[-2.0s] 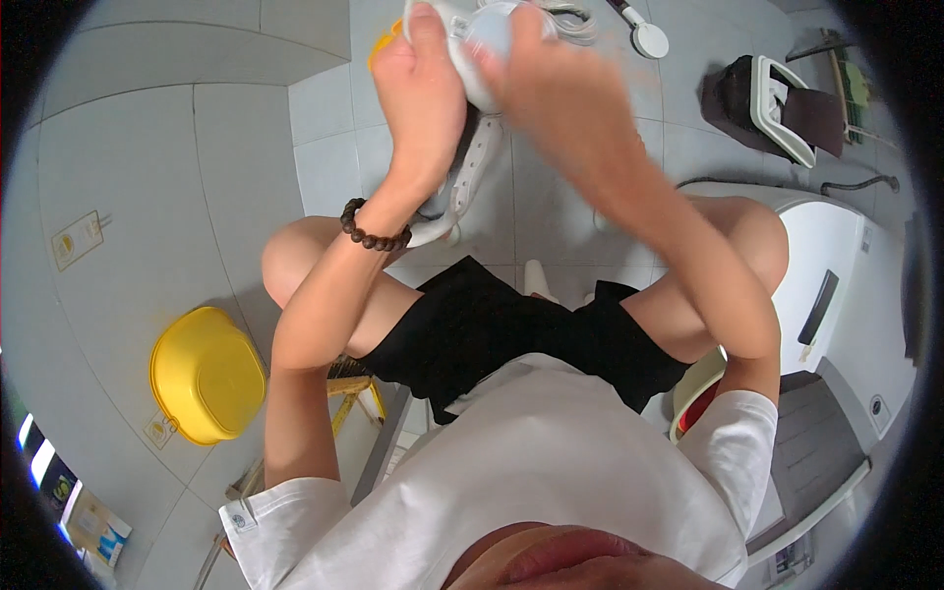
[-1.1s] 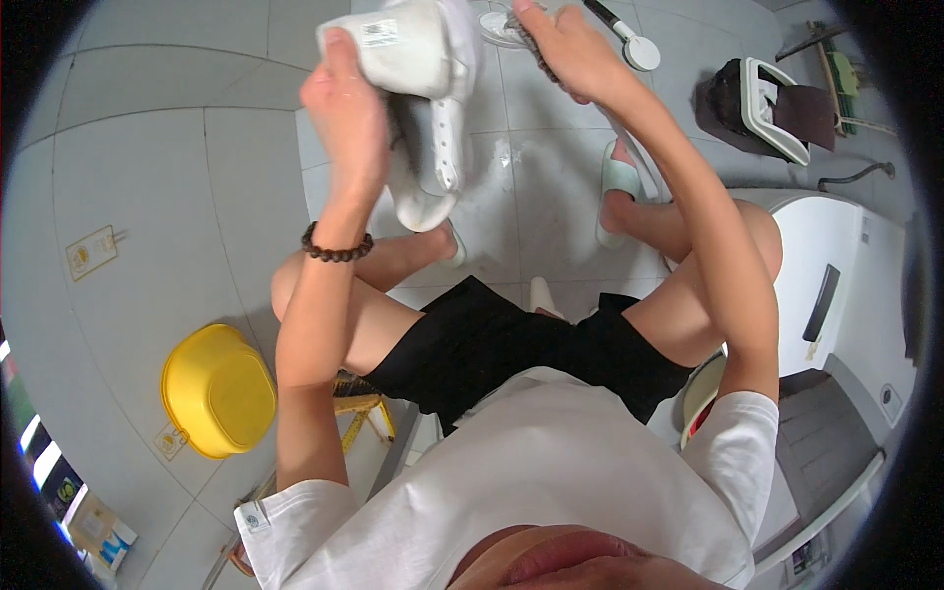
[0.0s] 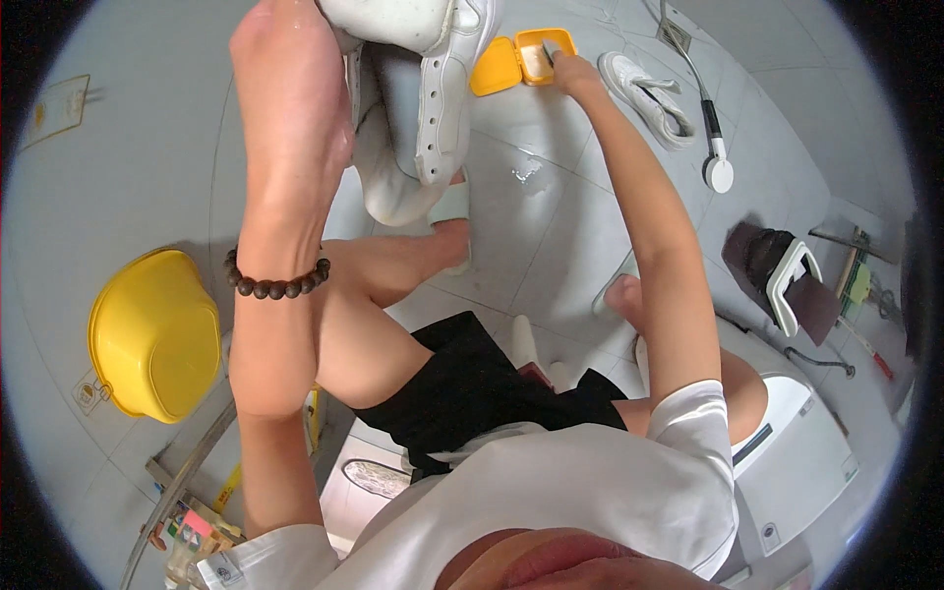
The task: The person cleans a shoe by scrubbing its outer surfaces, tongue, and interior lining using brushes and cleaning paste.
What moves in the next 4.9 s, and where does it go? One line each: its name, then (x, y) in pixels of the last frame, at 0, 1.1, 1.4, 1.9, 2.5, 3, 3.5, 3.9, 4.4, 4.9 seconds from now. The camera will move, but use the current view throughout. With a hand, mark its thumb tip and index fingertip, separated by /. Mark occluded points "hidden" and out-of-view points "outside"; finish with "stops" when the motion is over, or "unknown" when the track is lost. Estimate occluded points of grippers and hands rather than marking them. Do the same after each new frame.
white unlaced sneaker: (410, 88) (424, 106) (422, 109) (429, 118) (561, 122) (615, 184) (631, 196) (622, 209) (641, 216) (627, 219)
pale blue scrub brush: (555, 56) (566, 72) (576, 72) (591, 74) (701, 115) (691, 184) (734, 190) (682, 160) (708, 172) (716, 181)
left hand: outside outside outside outside outside/(568, 29) (645, 63)/(645, 120) (659, 82)/(666, 127) (665, 92)/(664, 134) (689, 99)/(695, 134) (660, 91)/(681, 124)
right hand: (557, 66)/(557, 62) (580, 78)/(577, 90) (585, 83)/(583, 92) (622, 96)/(624, 112) (739, 210)/(723, 153) (671, 207)/(728, 149) (724, 195)/(763, 155) (679, 189)/(730, 127) (699, 185)/(733, 120) (699, 179)/(734, 113)

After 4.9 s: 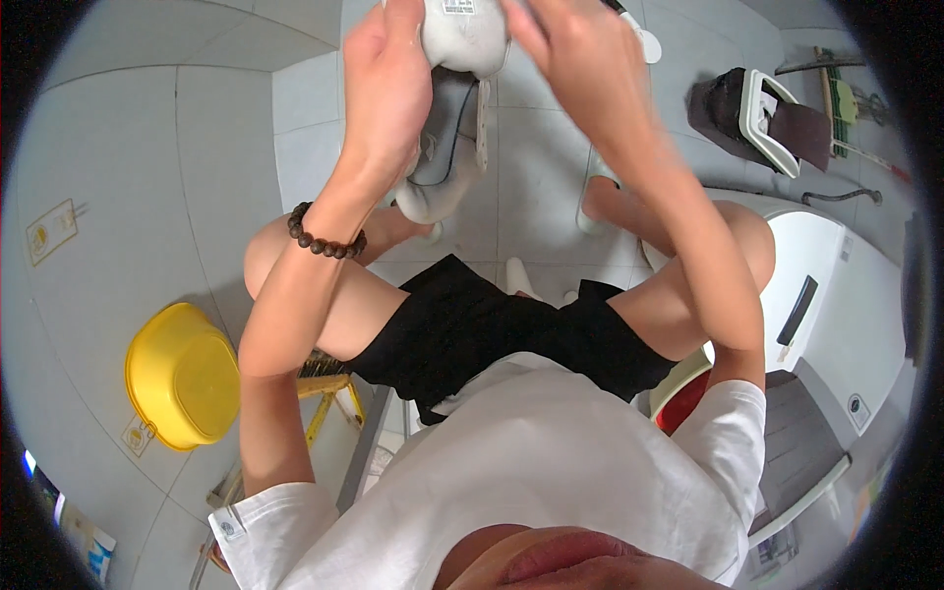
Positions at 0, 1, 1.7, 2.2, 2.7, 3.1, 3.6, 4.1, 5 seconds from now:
white unlaced sneaker: (457, 91) (446, 89) (439, 94) (442, 94) (445, 91) (443, 93) (445, 98) (430, 106) (433, 103)
pale blue scrub brush: (519, 13) (539, 15) (477, 15) (484, 5) (482, 11) (459, 29) (504, 7) (450, 30) (458, 25)
right hand: (508, 23)/outside (513, 24)/outside (499, 38)/outside (495, 45)/outside (507, 33)/outside (490, 53)/outside (499, 34)/outside (483, 45)/outside (494, 47)/outside

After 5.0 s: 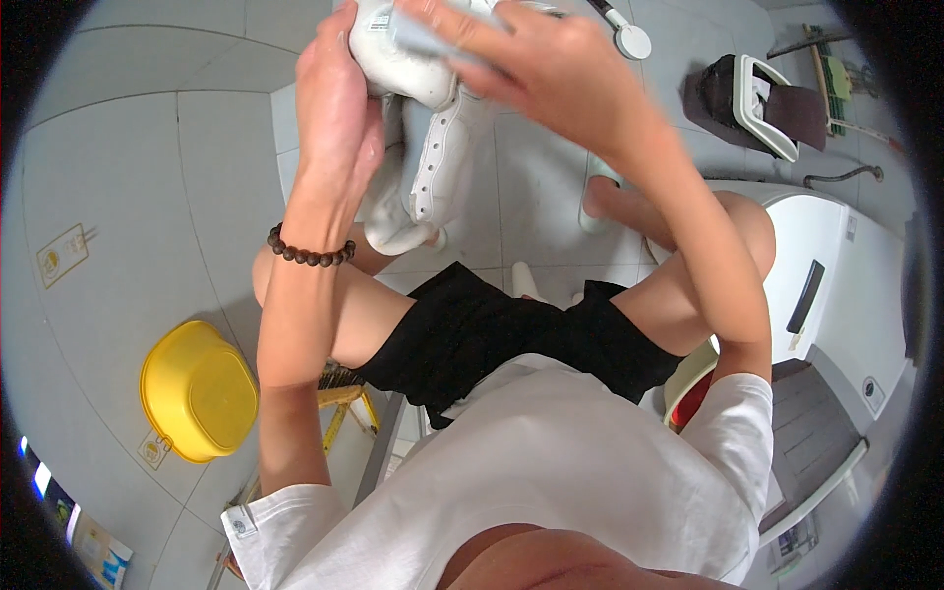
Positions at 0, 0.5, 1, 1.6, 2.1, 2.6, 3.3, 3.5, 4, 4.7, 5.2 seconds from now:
white unlaced sneaker: (422, 115) (436, 83) (435, 100) (430, 96) (444, 90) (449, 93) (460, 81) (466, 83) (493, 88) (494, 81) (484, 92)
pale blue scrub brush: (435, 38) (496, 17) (434, 56) (437, 54) (495, 19) (495, 22) (520, 20) (544, 21) (534, 26) (545, 23) (509, 31)
left hand: (343, 8)/(374, 7) outside/(400, 33) outside/(404, 28) outside/(398, 29) outside/(408, 35) outside/(397, 53) (420, 4)/(410, 49) (430, 11)/(415, 44) (464, 19)/(463, 24) (447, 28)/(460, 14) (448, 25)/(463, 10)
right hand: (474, 56)/outside (468, 42)/outside (461, 85)/(435, 24) (467, 88)/outside (489, 53)/outside (493, 66)/outside (508, 37)/outside (520, 34)/outside (521, 29)/outside (522, 31)/outside (507, 39)/outside

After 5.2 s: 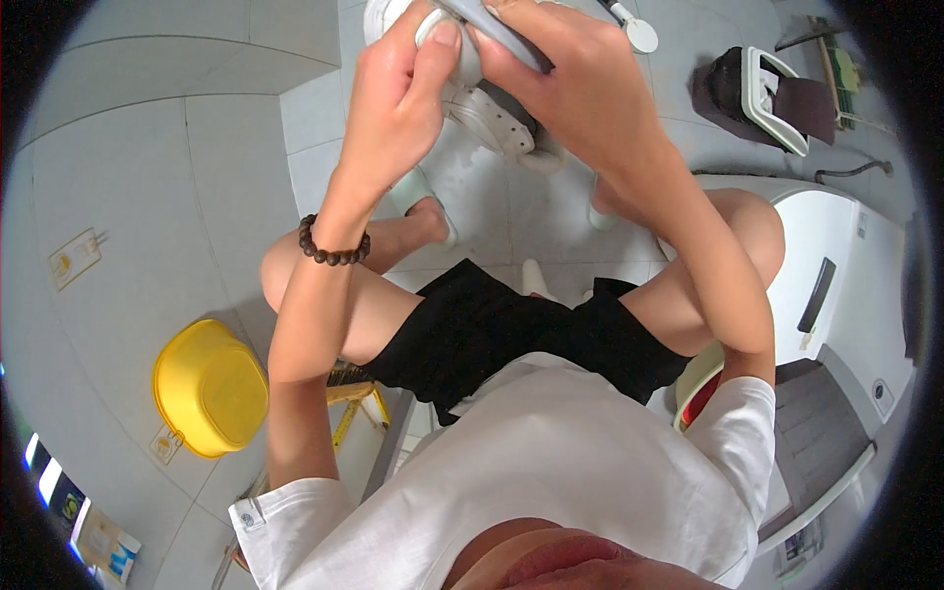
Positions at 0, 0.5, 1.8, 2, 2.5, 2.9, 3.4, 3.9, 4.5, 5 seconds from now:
white unlaced sneaker: (479, 91) (483, 66) (466, 78) (469, 77) (482, 69) (476, 70) (474, 73) (469, 77) (455, 89) (451, 87)
pale blue scrub brush: (499, 29) (549, 4) (489, 22) (497, 16) (559, 4) (533, 8) (505, 18) (537, 10) (518, 13) (546, 4)
left hand: (439, 26)/(455, 10) (428, 19)/(449, 5) (412, 33)/(436, 15) (408, 29)/(431, 11) (431, 34)/(449, 14) (445, 31)/(469, 19) (446, 40)/(449, 41) (418, 21)/outside (361, 18)/(392, 1) (363, 18)/(389, 2)
right hand: (497, 37)/outside (513, 17)/outside (493, 29)/outside (498, 30)/outside (515, 15)/outside (511, 23)/outside (490, 40)/outside (509, 15)/outside (491, 27)/outside outside

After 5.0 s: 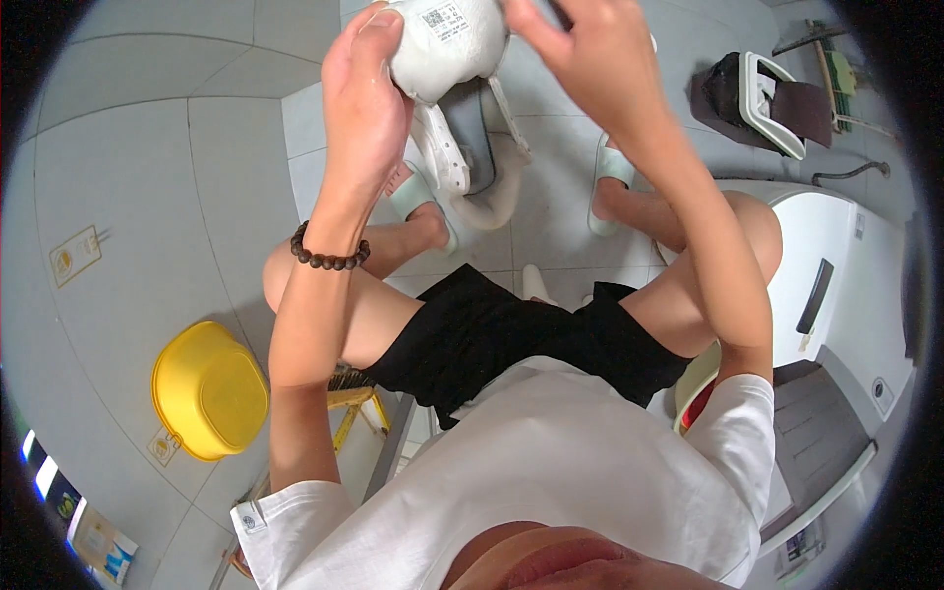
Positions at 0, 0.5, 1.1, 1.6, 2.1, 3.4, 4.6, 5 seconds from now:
white unlaced sneaker: (457, 91) (476, 93) (514, 75) (535, 68) (496, 89) (469, 111) (471, 118) (504, 134)
pale blue scrub brush: (552, 12) (630, 103) (631, 108) (634, 121) (662, 87) (485, 55) (473, 65) (514, 42)
left hand: (372, 21)/(397, 7) (421, 26)/(443, 26) (453, 21)/(468, 30) (523, 82)/(517, 41) (518, 46)/(510, 32) (412, 26)/(436, 39) (398, 26)/(437, 31) (433, 35)/(471, 44)
right hand: (516, 5)/outside (502, 15)/(508, 9) (546, 11)/outside outside outside (494, 88)/(539, 62) (487, 92)/(539, 74) (487, 62)/(543, 42)

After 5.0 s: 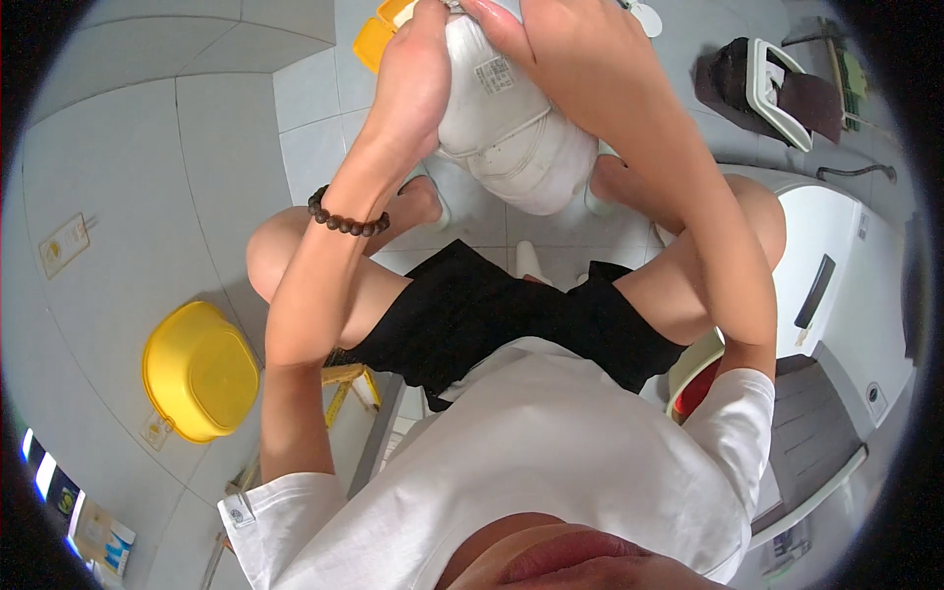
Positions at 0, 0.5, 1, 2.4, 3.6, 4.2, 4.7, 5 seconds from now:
white unlaced sneaker: (494, 106) (469, 101) (442, 99) (471, 72) (459, 87) (450, 93) (453, 100) (468, 96)
pale blue scrub brush: (504, 9) (469, 18) (464, 45) outside (456, 19) (453, 37) (446, 42) (473, 9)
left hand: (419, 4)/(461, 13) outside/(441, 1) outside/(411, 4) outside/(451, 13) outside/(425, 6) outside/(412, 11) outside/(404, 16) (395, 7)/(419, 22)
right hand: (474, 30)/(536, 9) (472, 57)/(523, 29) (469, 74)/(509, 38) (476, 17)/outside (476, 50)/(525, 19) (466, 69)/(503, 18) (467, 63)/(509, 15) (466, 35)/outside

